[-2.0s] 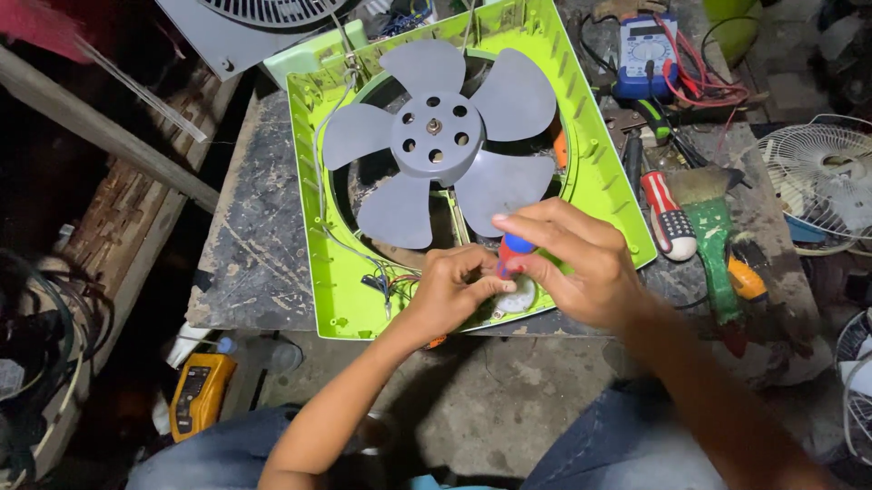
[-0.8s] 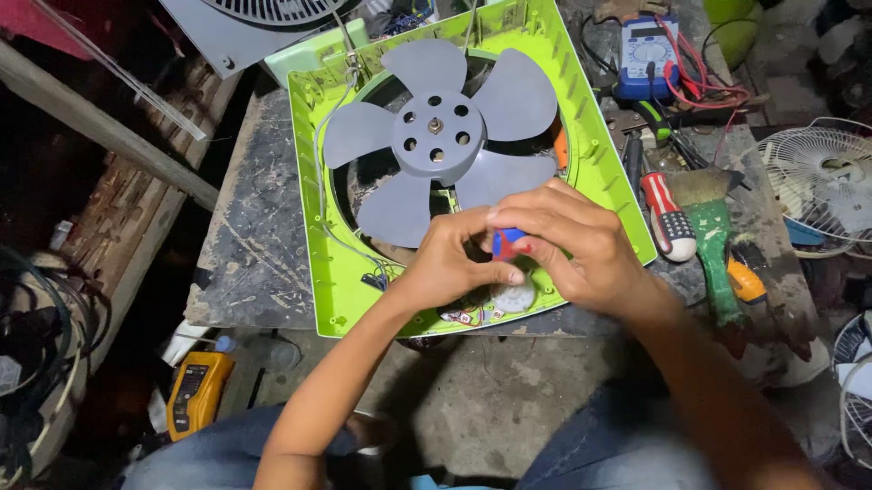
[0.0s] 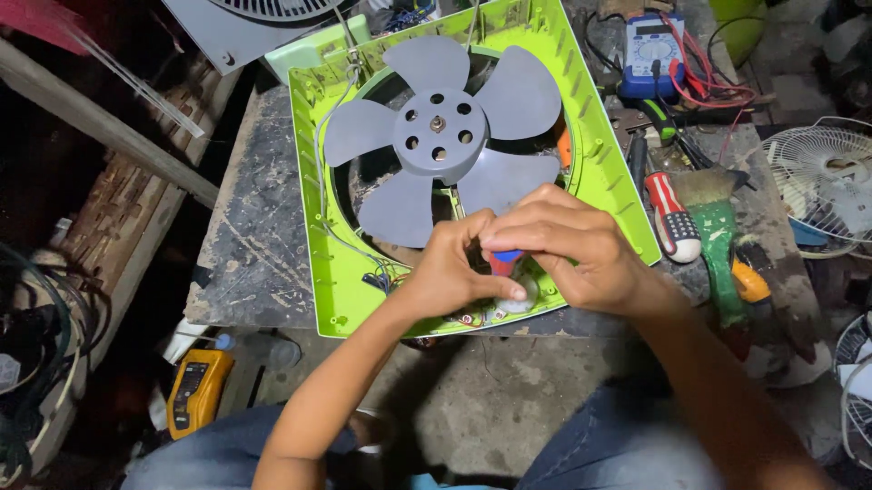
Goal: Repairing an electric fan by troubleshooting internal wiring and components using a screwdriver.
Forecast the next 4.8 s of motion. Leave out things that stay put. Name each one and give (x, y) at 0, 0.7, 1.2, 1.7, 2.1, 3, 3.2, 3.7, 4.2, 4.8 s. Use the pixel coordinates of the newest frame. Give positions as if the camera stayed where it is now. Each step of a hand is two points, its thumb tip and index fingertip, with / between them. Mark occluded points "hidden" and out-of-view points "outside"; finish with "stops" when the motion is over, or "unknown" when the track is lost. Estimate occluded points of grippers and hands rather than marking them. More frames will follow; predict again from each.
red and blue screwdriver: (503, 260) (499, 242) (499, 243) (507, 243) (503, 243) (504, 244) (508, 250) (506, 250) (511, 251) (515, 249)
left hand: (525, 290)/(487, 259) (512, 274)/(491, 253) (517, 287)/(519, 245) (519, 277)/(508, 252) (519, 282)/(490, 255) (526, 281)/(496, 256) (506, 274)/(509, 262) (511, 285)/(509, 258) (517, 279)/(517, 260) (512, 278)/(522, 261)
right hand: (519, 243)/(492, 237) (493, 262)/(491, 223) (495, 260)/(487, 223) (505, 241)/(500, 217) (502, 259)/(493, 221) (491, 262)/(496, 231) (509, 252)/(496, 224) (511, 254)/(494, 230) (521, 248)/(500, 208) (518, 251)/(515, 213)

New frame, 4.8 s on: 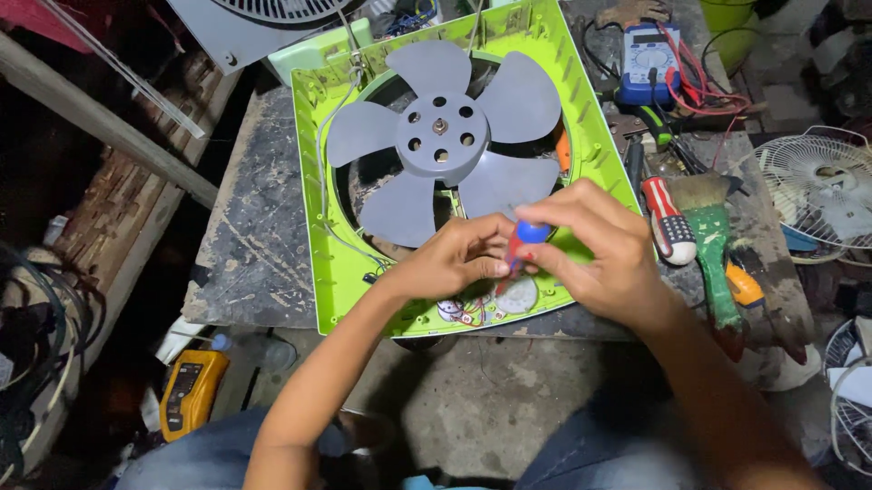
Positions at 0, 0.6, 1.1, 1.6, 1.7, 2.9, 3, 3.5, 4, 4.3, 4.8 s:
red and blue screwdriver: (519, 249) (521, 245) (521, 247) (522, 249) (525, 248) (502, 250) (500, 247) (521, 247) (536, 246) stops
left hand: (515, 278)/(525, 262) (521, 284)/(519, 264) (527, 277)/(512, 265) (521, 268)/(521, 261) (520, 264)/(525, 259) (509, 279)/(503, 266) (507, 278)/(504, 269) (526, 282)/(533, 251) (532, 281)/(544, 253) (525, 276)/(538, 259) (533, 275)/(549, 258)
right hand: (522, 251)/(520, 213) (512, 248)/(530, 209) (517, 253)/(521, 205) (534, 244)/(520, 209) (524, 246)/(529, 204) (519, 242)/(497, 217) (517, 242)/(502, 214) (527, 242)/(517, 213) (535, 242)/(541, 207) (536, 252)/(520, 221) (542, 243)/(528, 207)

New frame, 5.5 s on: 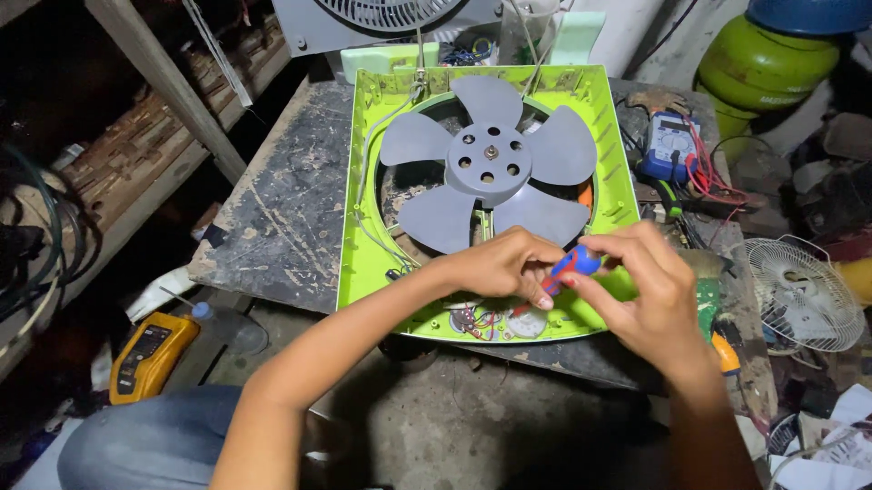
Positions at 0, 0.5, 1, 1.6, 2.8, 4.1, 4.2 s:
red and blue screwdriver: (560, 275) (561, 271) (564, 277) (569, 280) (573, 283) (623, 272) (618, 273)
left hand: (551, 307)/(565, 284) (546, 302)/(551, 290) (556, 311)/(568, 292) (554, 305)/(566, 289) (558, 308)/(565, 291) (505, 358)/(510, 318) (506, 357)/(512, 318)
right hand: (569, 272)/(583, 237) (585, 282)/(587, 237) (562, 272)/(594, 246) (575, 271)/(582, 232) (577, 258)/(591, 246) (647, 255)/(668, 234) (641, 256)/(663, 235)

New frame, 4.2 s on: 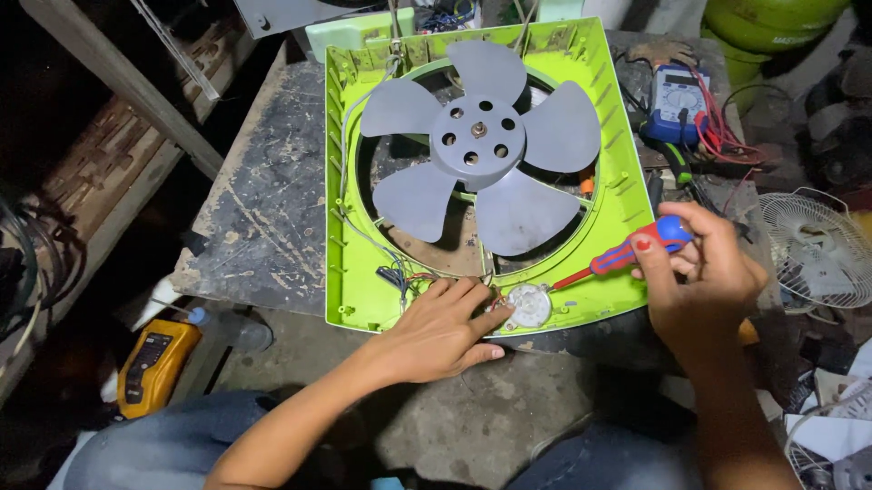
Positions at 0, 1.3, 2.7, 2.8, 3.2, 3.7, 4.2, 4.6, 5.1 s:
red and blue screwdriver: (620, 255) (570, 279) (568, 278) (567, 279) (573, 289) (548, 266) (561, 269) (562, 263) (576, 272)
left hand: (504, 352)/(508, 308) (485, 347)/(492, 327) (564, 300)/(556, 277) (565, 302)/(559, 276) (565, 310)/(569, 292) (550, 297)/(548, 266) (554, 304)/(561, 278) (549, 301)/(560, 277) (555, 304)/(574, 284)
right hand: (645, 235)/(669, 210) (575, 273)/(600, 241) (556, 280)/(575, 243) (564, 290)/(575, 236) (561, 291)/(584, 256) (572, 264)/(567, 237) (563, 264)/(579, 229) (573, 260)/(586, 228) (574, 261)/(591, 230)

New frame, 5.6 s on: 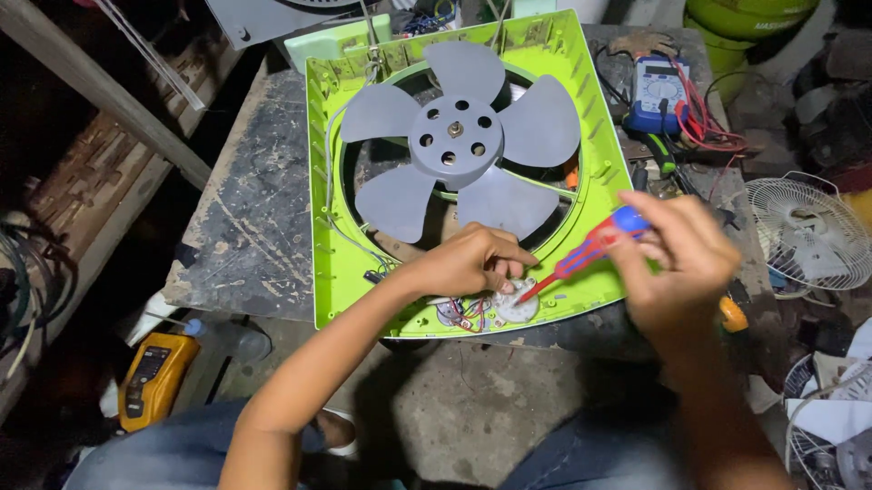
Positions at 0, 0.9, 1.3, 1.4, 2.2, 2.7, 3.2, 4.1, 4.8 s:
red and blue screwdriver: (589, 250) (585, 248) (567, 251) (573, 239) (573, 243) (558, 246) (566, 247) (561, 240) (571, 243)
left hand: (511, 290)/(538, 266) (498, 284)/(517, 275) (524, 258)/(542, 251) (558, 262)/(571, 230) (570, 275)/(576, 246) (567, 273)/(567, 249) (563, 277)/(563, 247) (558, 275)/(567, 244) (563, 272)/(573, 255)
right hand: (610, 224)/(620, 197) (597, 229)/(612, 202) (571, 239)/(589, 208) (571, 226)/(594, 194) (554, 232)/(575, 205) (564, 245)/(561, 212) (577, 242)/(575, 209) (578, 246)/(569, 209) (587, 242)/(581, 214)

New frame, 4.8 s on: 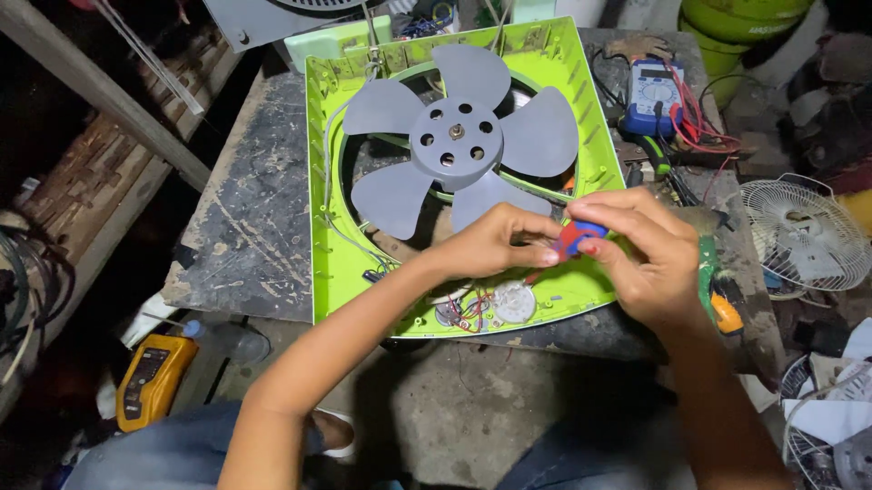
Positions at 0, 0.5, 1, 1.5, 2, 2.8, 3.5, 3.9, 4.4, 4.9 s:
red and blue screwdriver: (568, 244) (570, 239) (567, 239) (573, 238) (581, 244) (573, 243) (578, 233) (596, 221) (592, 222) (581, 239)
left hand: (560, 272)/(571, 255) (560, 272)/(571, 253) (560, 275)/(565, 251) (500, 371)/(518, 319) (498, 363)/(514, 324) (500, 370)/(514, 324) stops
right hand: (583, 242)/(577, 215) (587, 233)/(579, 209) (579, 238)/(572, 219) (581, 230)/(593, 196) (582, 234)/(610, 203) (564, 256)/(594, 205) (583, 240)/(599, 188) (611, 206)/(634, 169) (603, 210)/(625, 170) (569, 236)/(598, 203)

